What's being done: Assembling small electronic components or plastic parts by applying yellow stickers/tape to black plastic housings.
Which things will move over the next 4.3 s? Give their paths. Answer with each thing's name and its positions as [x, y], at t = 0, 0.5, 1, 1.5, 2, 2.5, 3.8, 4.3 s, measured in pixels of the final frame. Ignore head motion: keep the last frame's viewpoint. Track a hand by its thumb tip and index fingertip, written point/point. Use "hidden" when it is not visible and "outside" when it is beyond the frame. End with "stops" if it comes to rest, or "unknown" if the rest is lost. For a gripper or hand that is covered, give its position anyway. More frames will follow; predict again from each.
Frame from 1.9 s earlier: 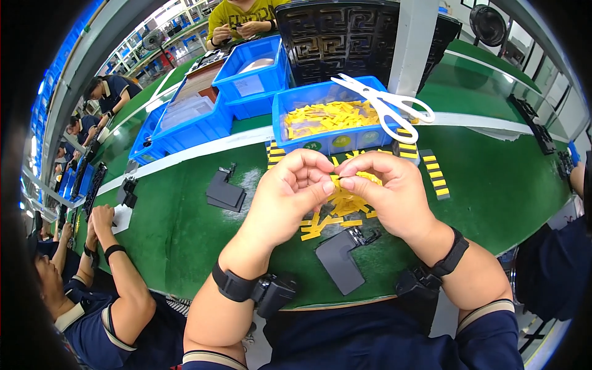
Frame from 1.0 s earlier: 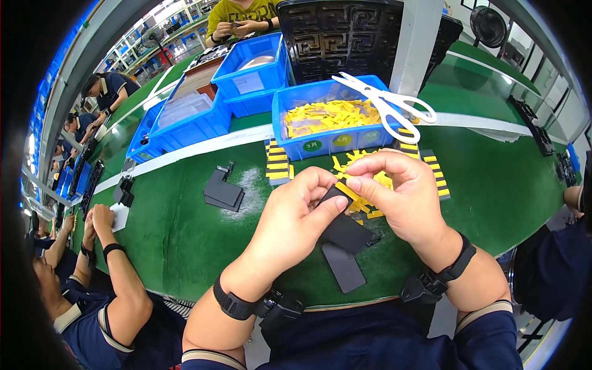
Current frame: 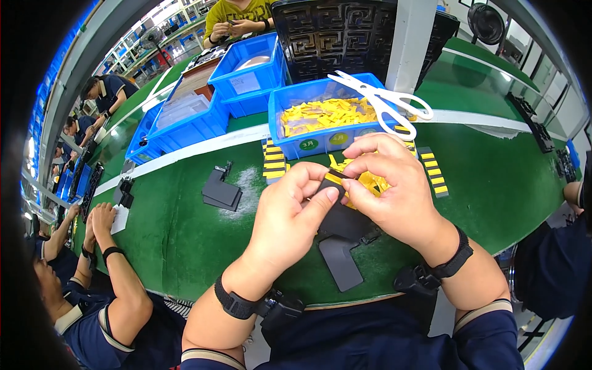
black L-shaped plastic plate: [340, 218] [338, 214] [345, 212] [343, 207] [341, 202] [342, 208] [228, 193] [220, 191]
left hand: [336, 191]/[332, 182] [331, 188]/[329, 177] [341, 194]/[334, 162] [332, 183]/[332, 165] [338, 190]/[328, 168] [328, 183]/[329, 167] [217, 159]/[210, 151] [299, 188]/[300, 183]
right hand: [349, 185]/[353, 176] [361, 175]/[363, 169] [353, 182]/[354, 177] [362, 168]/[364, 164] [356, 178]/[359, 176] [364, 157]/[356, 140] [355, 171]/[352, 127] [337, 193]/[336, 139]

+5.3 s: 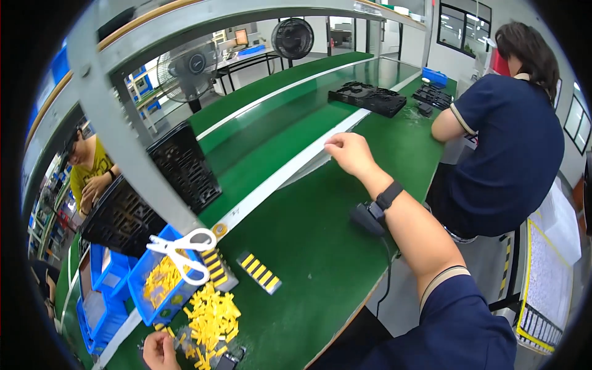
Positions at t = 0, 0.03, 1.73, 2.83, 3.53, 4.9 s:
stack of black plastic plates: [425, 109] [425, 109] [408, 120] outside outside outside
yellow and black striped sticker sheet: [259, 273] [259, 273] [259, 273] [259, 266] [242, 268] [187, 334]
right hand: [329, 146]/[328, 145] [334, 144]/[334, 143] [413, 122]/[415, 122] [271, 265]/[281, 254] [257, 268]/[264, 267] [193, 337]/[183, 330]

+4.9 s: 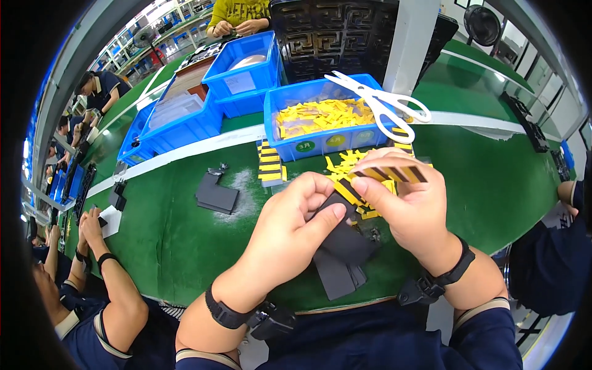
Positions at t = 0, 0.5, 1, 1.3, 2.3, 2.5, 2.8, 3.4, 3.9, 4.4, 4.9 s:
black L-shaped plastic plate: [344, 238] [345, 230] [346, 222] [347, 224] [346, 211] [348, 211] [347, 210] [340, 215] [335, 218] [344, 216] [283, 191]
yellow and black striped sticker sheet: [388, 174] [376, 188] [359, 178] [364, 213] [375, 168] [380, 177] [388, 180] [364, 195] [372, 137] [376, 138] [379, 134]
left hand: [340, 209]/[338, 194] [344, 204]/[341, 190] [334, 201]/[332, 178] [335, 200]/[333, 182] [333, 192]/[338, 165] [333, 196]/[335, 169] [333, 195]/[331, 165] [334, 196]/[330, 171] [317, 183]/[321, 174] [327, 184]/[331, 176] [263, 158]/[268, 153]
right hand: [359, 186]/[358, 170] [357, 186]/[359, 173] [357, 188]/[361, 176] [360, 194]/[363, 181] [366, 175]/[374, 165] [364, 178]/[370, 168] [364, 180]/[371, 168] [353, 196]/[358, 185] [369, 168]/[366, 127] [364, 172]/[355, 161] [371, 159]/[363, 140]

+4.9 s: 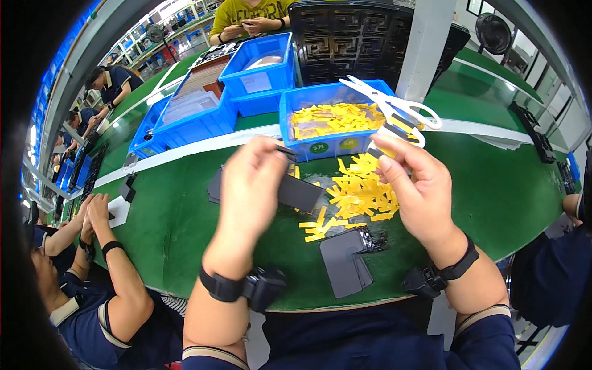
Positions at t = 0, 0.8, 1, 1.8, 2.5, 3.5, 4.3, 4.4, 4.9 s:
black L-shaped plastic plate: [294, 191] [230, 190] stops
yellow and black striped sticker sheet: [388, 141] [376, 160] [386, 166] [368, 186] [375, 188] [368, 192] [372, 181] [371, 184] [376, 176]
left hand: [276, 159]/[280, 155] [335, 190]/[333, 175] [310, 201]/[307, 184] [351, 209]/[348, 188] [353, 209]/[350, 194] [343, 194]/[343, 178] [349, 203]/[350, 188] [351, 205]/[352, 187] [345, 201]/[343, 185]
right hand: [380, 165]/[374, 146] [368, 173]/[382, 121] [373, 168]/[374, 146] [369, 187]/[364, 175] [361, 193]/[365, 182] [375, 191]/[375, 183] [372, 187]/[370, 177] [368, 189]/[370, 179] [364, 193]/[367, 183]

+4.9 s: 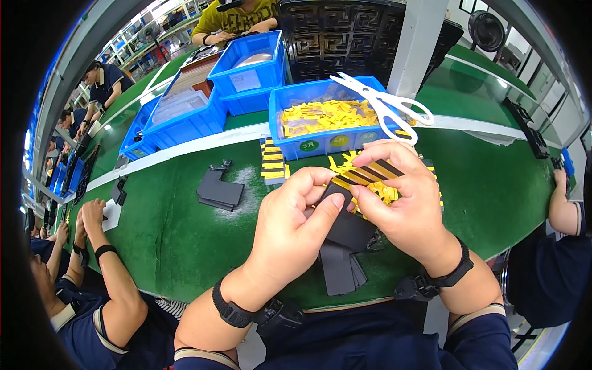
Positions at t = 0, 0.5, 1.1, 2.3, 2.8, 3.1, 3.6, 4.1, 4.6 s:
black L-shaped plastic plate: [346, 227] [345, 229] [352, 215] [347, 211] [350, 211] [351, 212] [228, 188] [221, 186] [221, 186]
yellow and black striped sticker sheet: [370, 173] [354, 203] [363, 192] [380, 143] [382, 140] [376, 142] [371, 157] [370, 163] [366, 168]
left hand: [338, 199]/[336, 183] [335, 196]/[334, 182] [345, 199]/[339, 169] [334, 187]/[334, 172] [338, 190]/[336, 172] [337, 190]/[337, 173] [215, 157]/[207, 147] [317, 184]/[314, 172] [350, 278]/[355, 222]
right hand: [358, 191]/[360, 180] [367, 190]/[360, 183] [359, 197]/[362, 187] [376, 164]/[375, 127] [370, 166]/[365, 155] [369, 166]/[361, 156] [365, 167]/[368, 141] [359, 177]/[354, 161] [364, 172]/[357, 164]

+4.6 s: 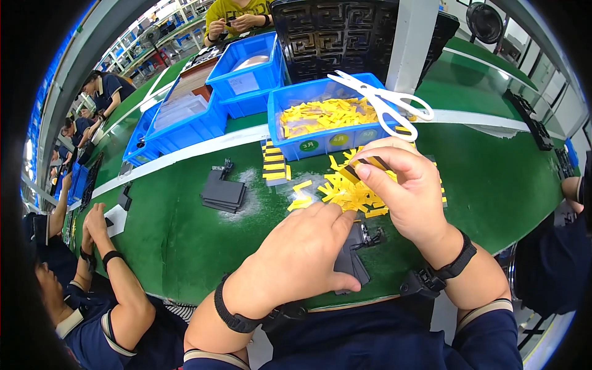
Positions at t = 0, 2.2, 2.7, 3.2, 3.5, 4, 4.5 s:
black L-shaped plastic plate: [350, 250] [353, 217] [349, 212] [348, 211] [350, 210] [349, 209] [225, 184]
yellow and black striped sticker sheet: [365, 166] [354, 191] [369, 180] [387, 146] [392, 144] [376, 143] [378, 150]
left hand: [353, 277]/[356, 221] [347, 205]/[343, 171] [340, 194]/[334, 169] [336, 192]/[331, 172] [337, 194]/[332, 174] [337, 190]/[332, 173] [212, 157]/[208, 149]
right hand: [363, 171]/[356, 162] [357, 200]/[360, 192] [367, 181]/[370, 171] [381, 156]/[382, 126] [371, 161]/[368, 144] [368, 167]/[363, 162] [371, 163]/[367, 119]

